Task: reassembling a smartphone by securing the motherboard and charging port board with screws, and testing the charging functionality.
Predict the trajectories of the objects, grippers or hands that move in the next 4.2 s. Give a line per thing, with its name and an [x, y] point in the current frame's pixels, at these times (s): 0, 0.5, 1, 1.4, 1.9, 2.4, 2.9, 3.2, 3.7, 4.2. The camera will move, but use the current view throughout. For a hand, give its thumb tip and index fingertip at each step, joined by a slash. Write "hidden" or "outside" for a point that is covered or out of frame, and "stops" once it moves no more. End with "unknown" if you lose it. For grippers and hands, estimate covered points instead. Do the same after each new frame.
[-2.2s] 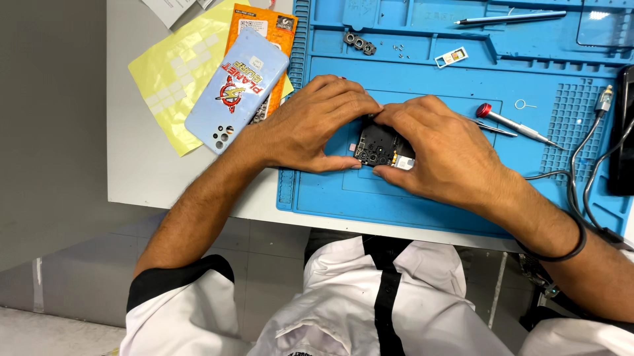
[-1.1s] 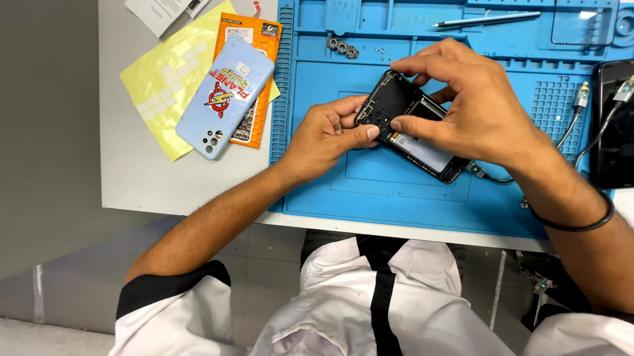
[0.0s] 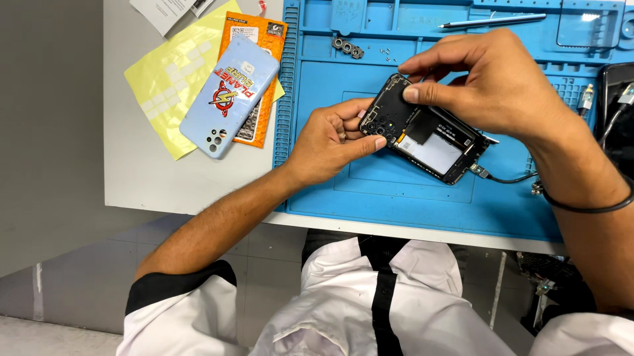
opened black smartphone: [424, 131] [417, 132] [417, 132] [418, 135] [423, 152] stops
silver screwdriver with red cap: hidden hidden [500, 124] [507, 123] [544, 73] [438, 18] [444, 22] [462, 25] [440, 85] [435, 88]
left hand: [384, 142]/[391, 100] [382, 142]/[385, 108] [376, 150]/[384, 105] [369, 160]/[381, 74] [381, 172]/[381, 112] [380, 178]/[379, 108] [377, 184]/[382, 107] [378, 180]/[382, 110] [378, 189]/[381, 119] [379, 186]/[381, 125]
right hand: [405, 94]/[400, 69] [414, 107]/[414, 70] [499, 130]/[489, 111] [502, 126]/[495, 106] [504, 82]/[560, 20] [401, 27]/outside [410, 28]/[443, 1] [421, 32]/[460, 5] [404, 94]/[450, 63] [400, 98]/[444, 66]

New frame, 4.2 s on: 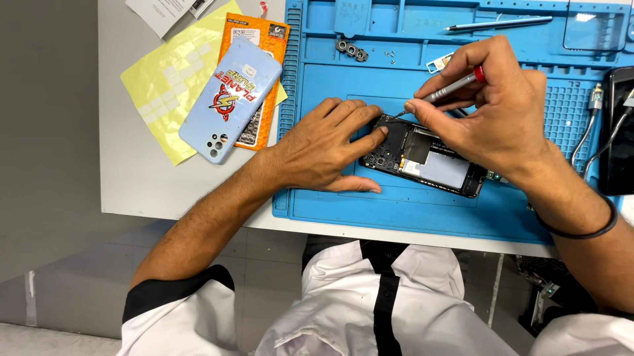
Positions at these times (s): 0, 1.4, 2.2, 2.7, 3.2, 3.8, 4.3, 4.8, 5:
silver screwdriver with red cap: [443, 93] [430, 87] [428, 89] [427, 90] [425, 94] [395, 100] stops
left hand: [383, 192]/[384, 130] [383, 188]/[380, 129] [384, 188]/[381, 129] [383, 188]/[380, 129] [383, 187]/[381, 130] [379, 173]/[380, 132] stops
right hand: [404, 102]/[451, 70] [392, 97]/[436, 66] [393, 96]/[436, 68] [393, 97]/[435, 71] [393, 97]/[430, 74] [370, 103]/[406, 86] [364, 92]/[399, 74] [376, 97]/[403, 83] [386, 106]/[389, 86]

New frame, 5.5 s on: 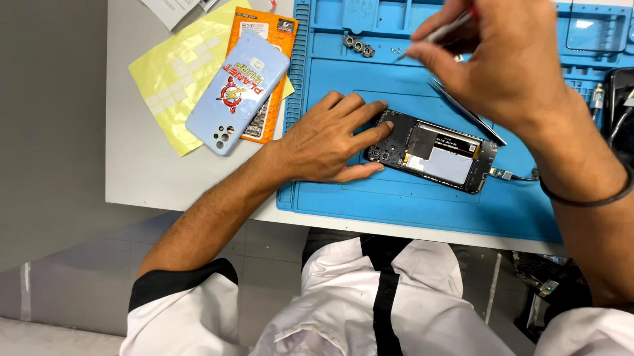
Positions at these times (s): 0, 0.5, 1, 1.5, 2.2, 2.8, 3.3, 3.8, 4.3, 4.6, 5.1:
silver screwdriver with red cap: [439, 33] [446, 16] [480, 91] [471, 100] [446, 110] [437, 99] [438, 99] [442, 102] [436, 103] [443, 95] [457, 30]
left hand: [383, 166]/[388, 125] [384, 165]/[388, 124] [390, 185]/[400, 135] [390, 193]/[400, 136] [389, 194]/[399, 135] [391, 190]/[399, 134] [371, 163]/[399, 135] stops
right hand: [403, 50]/[434, 28] [419, 21]/[437, 17] [440, 93]/[501, 75] [436, 107]/[486, 86] [431, 119]/[451, 99] [425, 123]/[430, 83] [422, 128]/[437, 80] [437, 113]/[447, 90] [425, 113]/[452, 92] [419, 123]/[450, 76] [423, 37]/[464, 16]

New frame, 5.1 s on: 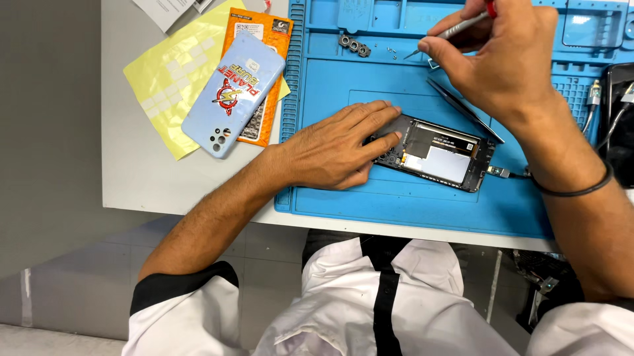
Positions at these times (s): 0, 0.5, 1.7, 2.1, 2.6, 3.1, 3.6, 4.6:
silver screwdriver with red cap: [453, 31] [454, 24] [457, 128] [445, 138] [427, 129] [429, 125] [431, 93] [434, 25]
left hand: [369, 160]/[395, 137] [368, 162]/[396, 135] [370, 168]/[395, 144] [369, 170]/[392, 144] [372, 168]/[392, 119] [370, 166]/[390, 120] [368, 164]/[377, 131] [372, 161]/[374, 132]
right hand: [419, 37]/[460, 16] [415, 26]/[435, 29] [428, 126]/[481, 111] [425, 135]/[470, 125] [406, 152]/[432, 116] [405, 142]/[441, 114] [407, 141]/[440, 132] [404, 32]/[420, 35]

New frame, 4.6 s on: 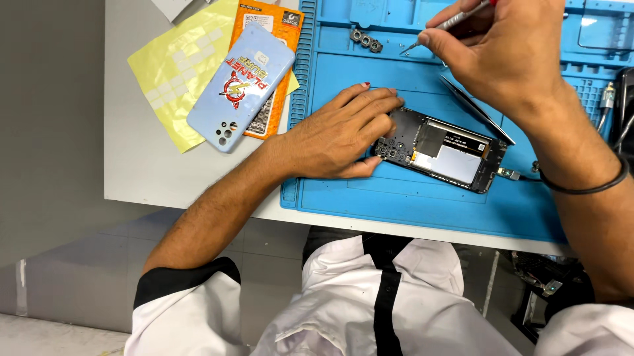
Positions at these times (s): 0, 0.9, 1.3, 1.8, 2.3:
silver screwdriver with red cap: [451, 22] [470, 91] [423, 135] [419, 136] [406, 147]
left hand: [380, 159]/[384, 130] [369, 163]/[372, 129] [367, 162]/[357, 149] [368, 162]/[354, 151] [372, 160]/[361, 144]
right hand: [419, 28]/[436, 31] [424, 93]/[491, 79] [396, 142]/[441, 130] [395, 143]/[434, 132] [397, 150]/[429, 139]

